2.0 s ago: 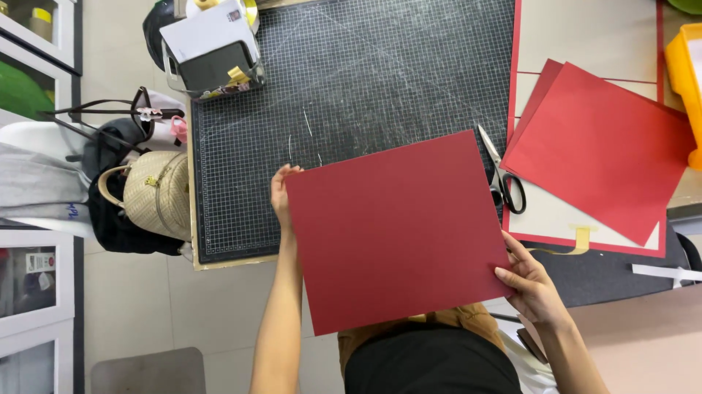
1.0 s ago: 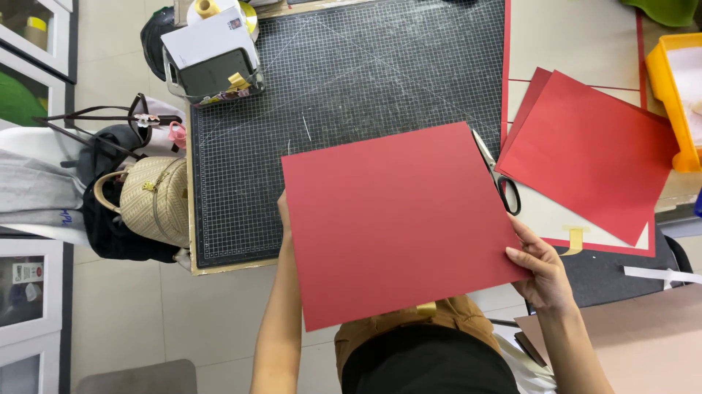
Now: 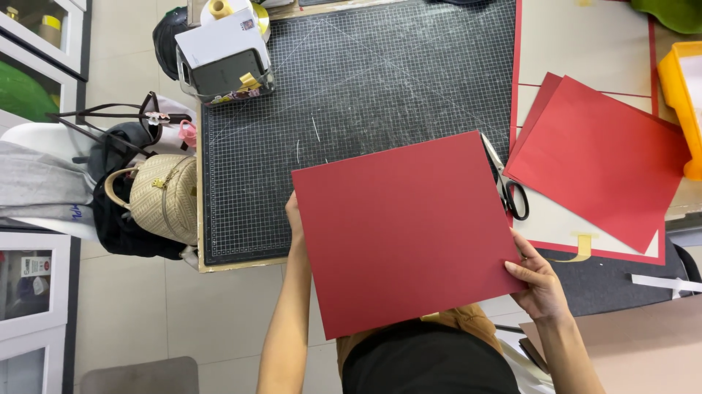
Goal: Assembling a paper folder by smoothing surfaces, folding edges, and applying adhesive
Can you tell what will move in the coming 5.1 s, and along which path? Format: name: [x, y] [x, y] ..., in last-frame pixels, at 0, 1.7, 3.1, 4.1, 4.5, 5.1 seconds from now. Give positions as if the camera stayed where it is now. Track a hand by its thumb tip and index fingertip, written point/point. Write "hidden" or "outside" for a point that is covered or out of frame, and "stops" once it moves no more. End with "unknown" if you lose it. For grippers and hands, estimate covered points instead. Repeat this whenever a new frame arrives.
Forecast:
red folder cover with gold ribbons: [407, 234] [390, 181] [405, 159] [395, 158] [395, 166] [404, 178]
left hand: [318, 212]/[314, 205] [329, 206]/[324, 202] [323, 220]/[342, 203] [315, 198]/[300, 166] [335, 213]/[317, 179] [332, 218]/[343, 203]
right hand: [507, 265]/[507, 229] [516, 278]/[451, 217] [428, 255]/[423, 229] [519, 256]/[530, 245] [525, 240]/[546, 223] [383, 240]/[369, 215]

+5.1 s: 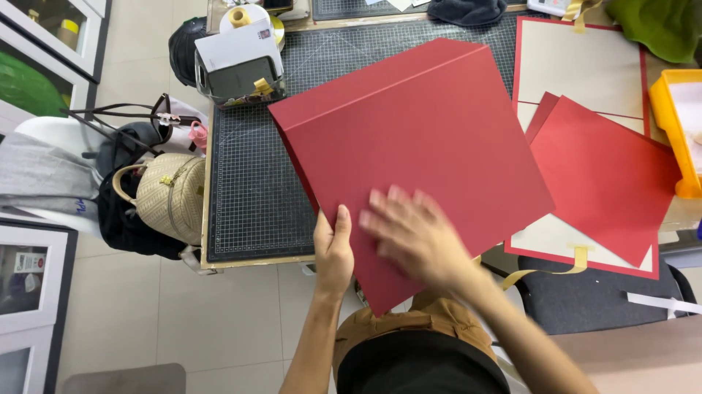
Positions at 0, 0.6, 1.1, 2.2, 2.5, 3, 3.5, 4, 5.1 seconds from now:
red folder cover with gold ribbons: [411, 173] [392, 189] [386, 192] [385, 211] [386, 211] [385, 212] [388, 208] [388, 200] [391, 144]
left hand: [342, 206]/[353, 193] [325, 223]/[329, 203] [294, 191]/[306, 183] [306, 207]/[320, 199] [307, 211]/[316, 200] [305, 207]/[321, 200] [302, 203]/[319, 187] [316, 229]/[335, 237] [324, 209]/[340, 213]
right hand: [389, 233]/[376, 208] [425, 174]/[448, 148] [491, 207]/[484, 194] [474, 243]/[462, 233] [472, 245]/[461, 235] [474, 245]/[463, 234] [487, 240]/[472, 227] [500, 228]/[489, 210] [495, 255]/[498, 250]

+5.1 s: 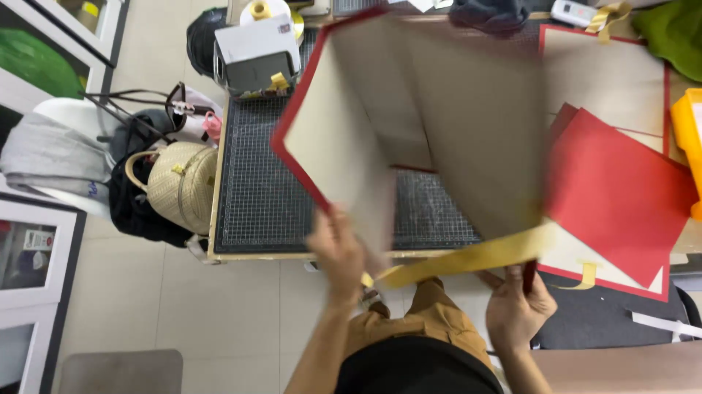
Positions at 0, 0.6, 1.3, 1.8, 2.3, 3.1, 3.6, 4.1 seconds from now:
red folder cover with gold ribbons: [411, 148] [431, 209] [417, 222] [416, 218] [416, 218] [417, 217] [420, 213] [411, 218]
left hand: [341, 209]/[356, 214] [459, 257]/[472, 241] [277, 232]/[247, 232] [365, 267]/[324, 241] [354, 277]/[322, 260] [384, 217]/[359, 193] [383, 170]/[359, 149] [532, 302]/[535, 290]
right hand: [508, 266]/[511, 261] [470, 253]/[456, 239] [471, 281]/[474, 263] [469, 277]/[471, 259] [469, 272]/[468, 255] [468, 272]/[467, 254] [461, 271]/[464, 254] [460, 273]/[457, 262]

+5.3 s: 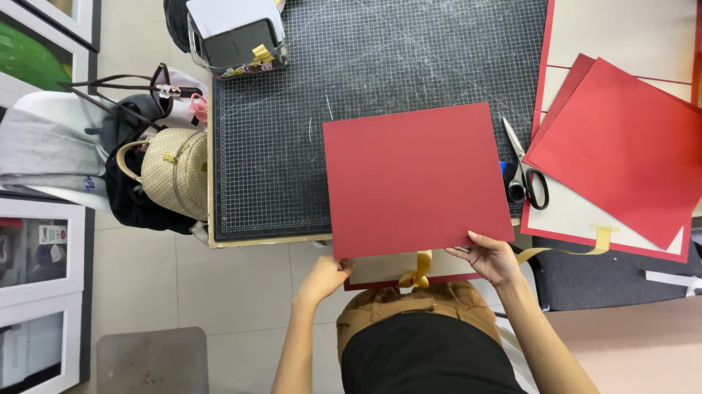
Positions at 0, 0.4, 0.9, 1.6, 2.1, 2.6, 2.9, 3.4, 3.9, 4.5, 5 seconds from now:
red folder cover with gold ribbons: [417, 184] [416, 180] [398, 177] [405, 217] [402, 275] [364, 182] [383, 180] [394, 306] [363, 319] [363, 281] [376, 178]
left hand: [352, 274]/[347, 267] [423, 252]/[423, 204] [348, 203]/[380, 150] [296, 256]/[235, 227] [299, 245]/[299, 235] [235, 182]/[235, 165] [287, 147]/[291, 147] [283, 262]/[289, 265] [256, 288]/[276, 293] [281, 245]/[279, 246] [316, 133]/[312, 133]
right hand: [473, 233]/[474, 217] [472, 227]/[470, 208] [478, 262]/[475, 260] [505, 215]/[520, 205] [558, 195]/[525, 211] [454, 226]/[417, 222] [468, 253]/[447, 248] [423, 260]/[437, 200] [392, 312]/[367, 288] [394, 282]/[388, 276] [430, 244]/[421, 241]

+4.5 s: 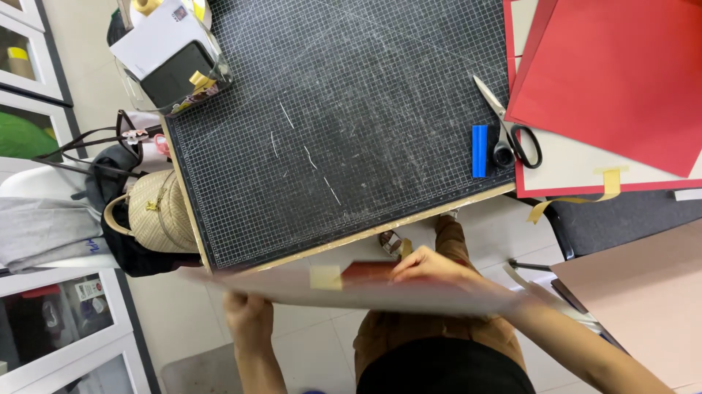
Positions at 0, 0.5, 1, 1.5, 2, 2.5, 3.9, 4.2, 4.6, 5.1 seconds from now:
red folder cover with gold ribbons: [362, 290] [358, 172] [360, 172] [367, 160] [359, 157] [351, 120] stops
left hand: [259, 287]/[260, 287] [280, 148]/[277, 147] [285, 136]/[279, 137] [295, 132]/[275, 126] [396, 221]/[380, 182] [386, 227]/[387, 187] [544, 141]/[535, 121] outside outside/[685, 95] outside/[699, 85]
right hand: [393, 283]/[386, 279] [427, 229]/[418, 228] [453, 216]/[442, 217] [447, 216]/[450, 212] [443, 205]/[459, 206] [469, 218]/[474, 215] outside outside outside outside

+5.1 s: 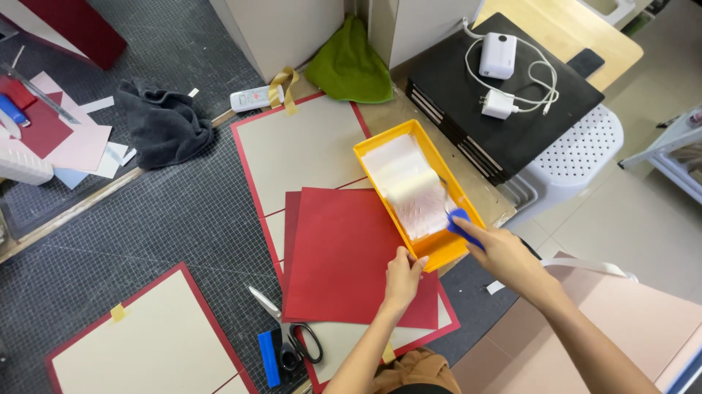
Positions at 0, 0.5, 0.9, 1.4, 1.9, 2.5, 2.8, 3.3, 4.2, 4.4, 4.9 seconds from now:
glue roller with blue handle: [442, 207] [458, 233] [452, 214] [454, 214] [421, 180] [453, 212] [438, 199] [453, 224] [449, 213] [443, 206] [438, 199]
right hand: [469, 246]/[454, 220] [483, 264]/[464, 239] [478, 249]/[460, 225] [478, 240]/[460, 217] [440, 215]/[429, 191] [480, 242]/[462, 219] [467, 233]/[450, 209] [483, 252]/[461, 228] [477, 244]/[460, 219] [472, 242]/[456, 217] [469, 238]/[452, 212]

